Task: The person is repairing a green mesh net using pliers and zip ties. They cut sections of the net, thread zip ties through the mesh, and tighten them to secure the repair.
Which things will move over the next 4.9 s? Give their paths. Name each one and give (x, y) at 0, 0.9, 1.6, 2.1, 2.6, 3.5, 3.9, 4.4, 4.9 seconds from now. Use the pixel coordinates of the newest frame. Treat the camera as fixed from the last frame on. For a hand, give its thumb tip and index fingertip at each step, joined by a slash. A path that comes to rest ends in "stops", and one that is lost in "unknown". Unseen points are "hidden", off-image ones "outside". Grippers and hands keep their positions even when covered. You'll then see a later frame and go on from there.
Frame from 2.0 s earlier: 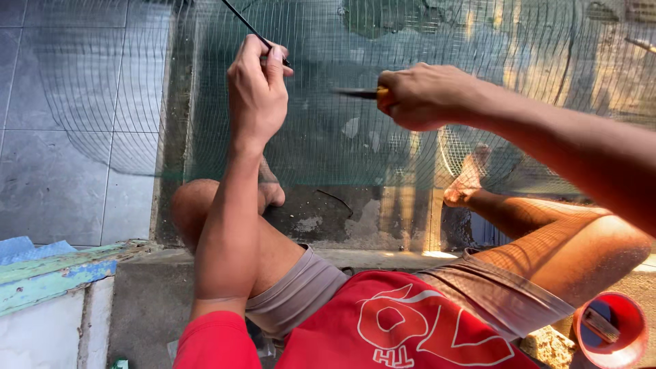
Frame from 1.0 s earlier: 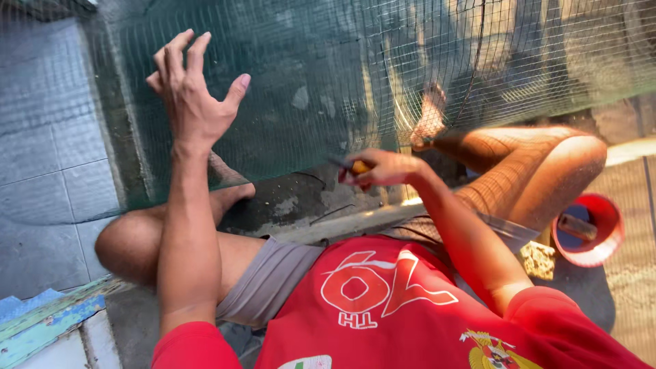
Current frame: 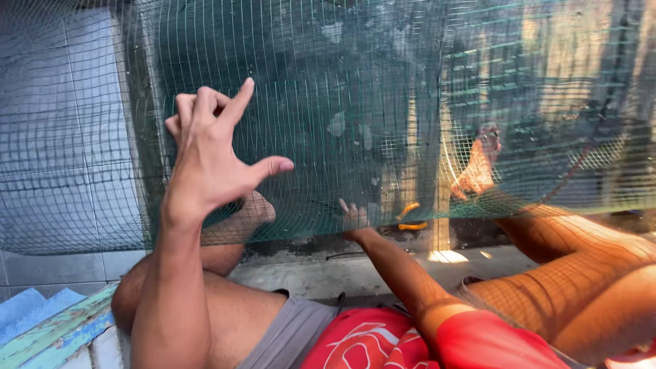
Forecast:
green mesh net: (328, 118) (331, 111) (316, 142) (342, 115) (369, 107) (397, 104) (428, 105) (445, 113) (448, 121)
black zip tie: (324, 205) hidden hidden (386, 113) (471, 111) (621, 62) (581, 56) (567, 61) (582, 52)
left hand: (292, 171)/(250, 82) (284, 150)/(250, 86) (282, 122)/(237, 87) (267, 108)/(246, 59) (356, 58)/(364, 6) (408, 75)/(423, 4) (411, 77)/(423, 34) (408, 96)/(408, 60) (405, 97)/(401, 69)
right hand: (339, 227)/(334, 213) (354, 225)/(353, 217) (376, 229)/(375, 222) (418, 130)/(407, 140) (484, 124)/(475, 101) (575, 77)/(578, 75) (517, 91)/(546, 64) (533, 101)/(546, 77) (546, 79)/(575, 47)

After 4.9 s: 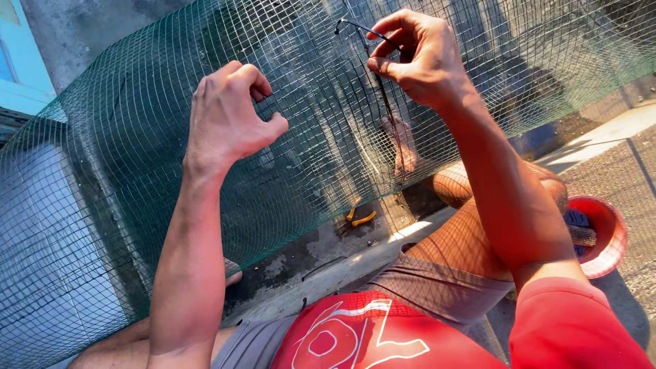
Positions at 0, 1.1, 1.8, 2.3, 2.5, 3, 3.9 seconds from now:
black zip tie: (377, 36) (370, 51) (370, 55) (369, 48) (372, 42) (371, 39) (377, 44)
left hand: (276, 115)/(262, 98) (281, 112)/(266, 88) (312, 85)/(314, 80) (312, 86)/(307, 81) (308, 80)/(309, 77) (313, 90)/(295, 53) (311, 81)/(302, 65)
right hand: (370, 62)/(372, 35) (380, 65)/(367, 48) (376, 65)/(370, 48) (376, 61)/(367, 48) (371, 59)/(371, 39) (372, 61)/(371, 42) (372, 59)/(374, 49)

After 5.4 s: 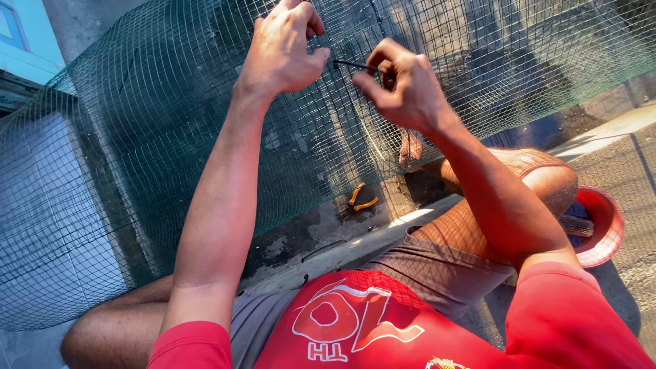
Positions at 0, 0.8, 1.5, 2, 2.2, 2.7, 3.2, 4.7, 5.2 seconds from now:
green mesh net: (313, 108) (309, 108) (307, 109) (309, 102) (307, 102) (315, 104) (323, 79) (280, 65) (288, 146)
black zip tie: (367, 68) (416, 36) (428, 24) hidden hidden hidden hidden hidden hidden
left hand: (323, 52)/(316, 32) (319, 55)/(312, 36) (324, 56)/(315, 39) (335, 68)/(324, 53) (330, 67)/(323, 52) (328, 61)/(322, 47) (339, 51)/(326, 33) (329, 80)/(308, 55) (312, 202)/(308, 188)
right hand: (359, 76)/(370, 74) (379, 67)/(392, 47) (378, 53)/(386, 51) (416, 31)/(399, 40) (389, 62)/(386, 64) (380, 201)/(404, 201) (332, 226)/(346, 226) (358, 189)/(364, 176) (368, 206)/(378, 203)

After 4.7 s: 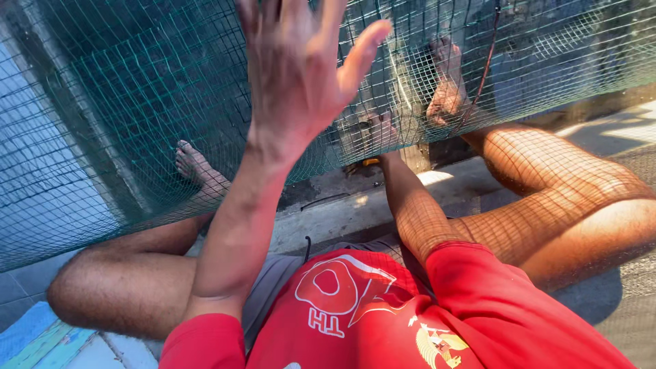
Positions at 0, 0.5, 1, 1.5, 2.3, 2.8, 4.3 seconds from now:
green mesh net: (328, 82) (325, 222) (325, 222) (325, 222) (325, 222) (325, 222) (390, 11)
clear bag of zip ties: hidden hidden (247, 278) (227, 279) (314, 187) (346, 148) (354, 179)
left hand: (380, 33)/outside (323, 196)/(322, 185) (194, 264)/(189, 263) (221, 278)/(218, 290) (252, 191)/(237, 157) (328, 162)/(328, 142) outside
right hand: (362, 128)/(371, 111) (370, 147)/(381, 145) (387, 207)/(422, 208) (203, 348)/(226, 314) (382, 120)/(338, 117) (417, 88)/(420, 78) outside

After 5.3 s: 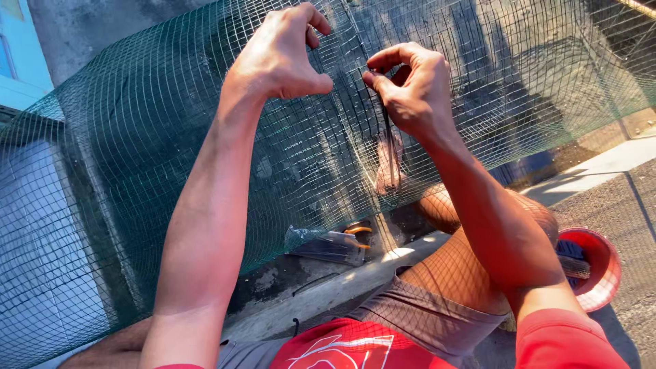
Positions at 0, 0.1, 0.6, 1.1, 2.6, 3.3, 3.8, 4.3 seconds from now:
green mesh net: (318, 123) (322, 124) (324, 127) (327, 127) hidden (320, 119) (310, 115) (310, 112)
black zip tie: (386, 118) (384, 116) (398, 119) (418, 138) (408, 149) (401, 154) (437, 126) (411, 86)
right hand: (367, 76)/(372, 65) (368, 72)/(368, 62) (361, 69)/(359, 59) (370, 99)/(379, 89) (375, 104)/(375, 93) (375, 96)/(380, 92) (387, 83)/(382, 70) (374, 71)/(376, 63)

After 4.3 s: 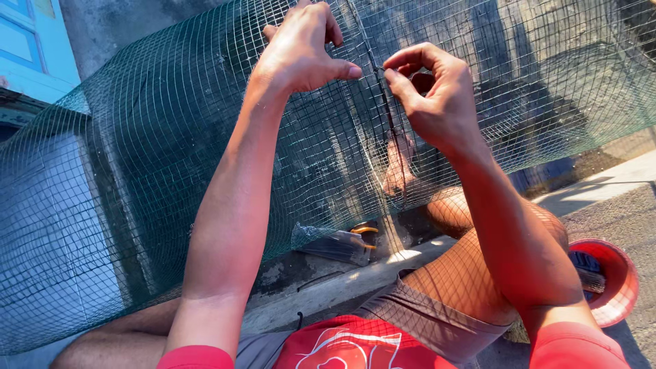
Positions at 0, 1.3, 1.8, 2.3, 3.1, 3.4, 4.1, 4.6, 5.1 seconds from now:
green mesh net: (318, 118) (309, 129) (312, 123) (317, 119) (319, 121) (317, 123) stops
black zip tie: (422, 94) (421, 136) (431, 137) (425, 134) (389, 56) (394, 48) (401, 128) (355, 111) (352, 119)
left hand: (361, 75)/(336, 39) (352, 76)/(331, 43) (351, 78)/(329, 43) (342, 79)/(328, 45) (357, 87)/(327, 46) (353, 82)/(328, 43) (352, 68)/(349, 59) (345, 111)/(345, 98) (348, 122)/(341, 103)
right hand: (385, 78)/(387, 70) (372, 75)/(375, 68) (383, 85)/(381, 69) (378, 85)/(381, 81) (397, 44)/(384, 51) (396, 51)/(375, 43) (374, 81)/(367, 69) (366, 113)/(382, 79) (361, 123)/(388, 93)

